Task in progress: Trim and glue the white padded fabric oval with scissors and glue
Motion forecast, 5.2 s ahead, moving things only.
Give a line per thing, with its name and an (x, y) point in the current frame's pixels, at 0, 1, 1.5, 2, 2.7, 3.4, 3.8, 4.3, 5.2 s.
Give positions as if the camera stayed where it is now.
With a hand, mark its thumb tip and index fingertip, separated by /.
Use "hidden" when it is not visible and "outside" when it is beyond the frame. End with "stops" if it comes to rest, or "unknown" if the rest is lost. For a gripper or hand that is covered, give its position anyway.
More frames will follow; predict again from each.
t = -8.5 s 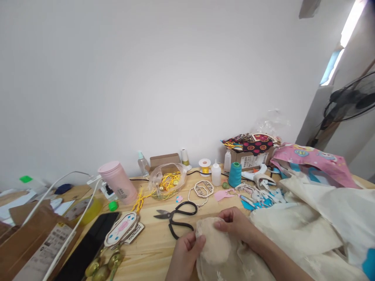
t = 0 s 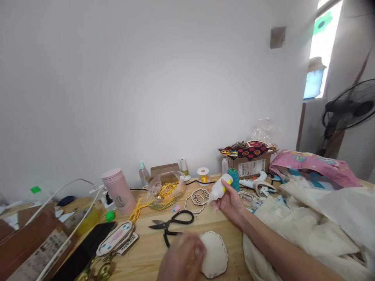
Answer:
white padded fabric oval: (213, 254) (213, 254) (213, 254) (213, 243) (212, 241) stops
glue bottle with yellow label: (220, 187) (221, 186) (214, 195) (211, 196) (212, 196) (212, 196) (214, 191) (211, 194) (212, 194)
right hand: (220, 180)/(219, 181) (221, 179)/(219, 181) (213, 188)/(209, 187) (206, 196)/(208, 192) (205, 198)/(208, 193) (206, 198)/(209, 193) (211, 189)/(210, 187) (205, 198)/(207, 192) (206, 198)/(208, 191)

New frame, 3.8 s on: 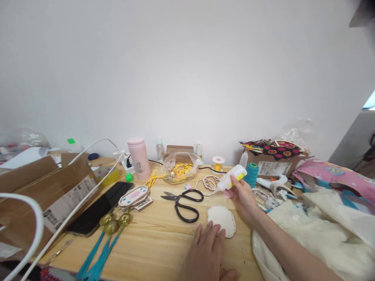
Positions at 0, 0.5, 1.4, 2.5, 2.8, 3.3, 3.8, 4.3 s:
glue bottle with yellow label: (231, 179) (229, 180) (231, 181) (238, 181) (242, 188) (241, 182) (232, 181) (231, 184)
left hand: (239, 274)/(225, 231) (236, 270)/(223, 231) (236, 264)/(226, 238) (234, 263)/(226, 240) stops
right hand: (230, 175)/(228, 174) (223, 183)/(224, 178) (225, 182)/(225, 177) (236, 175)/(233, 175) (248, 167)/(238, 178) (251, 164)/(237, 168) (233, 162)/(229, 171) (229, 165)/(228, 175)

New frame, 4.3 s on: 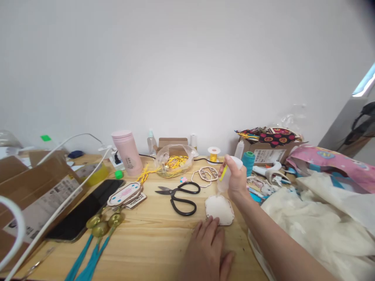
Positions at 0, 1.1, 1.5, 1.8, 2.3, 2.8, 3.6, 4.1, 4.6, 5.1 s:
glue bottle with yellow label: (229, 174) (228, 174) (230, 173) (228, 175) (227, 175) (228, 174) (227, 175) (222, 177) (217, 180) (218, 179)
right hand: (226, 155)/(225, 165) (227, 155)/(226, 166) (230, 154)/(229, 163) (230, 156)/(229, 164) (227, 158)/(225, 163) (226, 158)/(224, 165) (221, 160)/(221, 172) (217, 163)/(216, 173) (212, 165)/(210, 176) (213, 165)/(212, 176)

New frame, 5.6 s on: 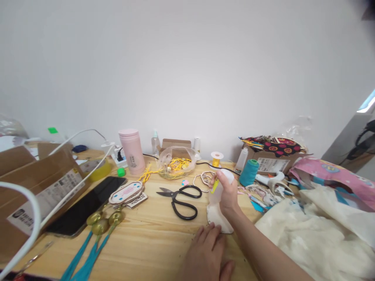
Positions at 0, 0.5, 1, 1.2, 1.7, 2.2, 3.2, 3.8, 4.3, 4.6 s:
glue bottle with yellow label: (220, 186) (219, 190) (219, 190) (224, 184) (241, 177) (246, 185) (248, 187) (253, 190) (250, 188) (245, 186)
right hand: (217, 170)/(214, 182) (215, 173)/(212, 181) (217, 175)/(214, 181) (233, 164)/(227, 171) (240, 170)/(244, 160) (241, 183)/(245, 171) (246, 192)/(243, 178) (255, 200)/(250, 181) (248, 192)/(247, 178) (241, 191)/(243, 177)

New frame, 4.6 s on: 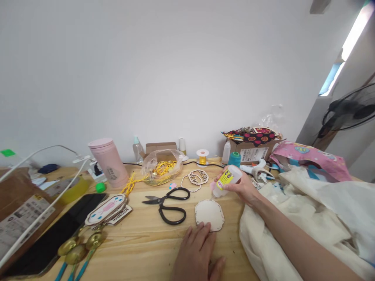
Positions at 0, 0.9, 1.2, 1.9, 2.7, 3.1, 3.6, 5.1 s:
glue bottle with yellow label: (227, 181) (220, 181) (225, 180) (224, 182) (228, 178) (222, 187) (236, 168) (212, 182)
left hand: (221, 258)/(216, 234) (223, 258)/(216, 235) (225, 255)/(217, 233) (221, 259)/(216, 235) (217, 258)/(213, 236) (216, 257)/(212, 236) (217, 257)/(213, 235) (211, 243)/(205, 216)
right hand: (223, 187)/(224, 172) (215, 185)/(218, 174) (219, 183)/(222, 171) (223, 183)/(222, 175) (227, 172)/(226, 170) (218, 193)/(216, 178) (233, 166)/(231, 164) (201, 186)/(209, 175)

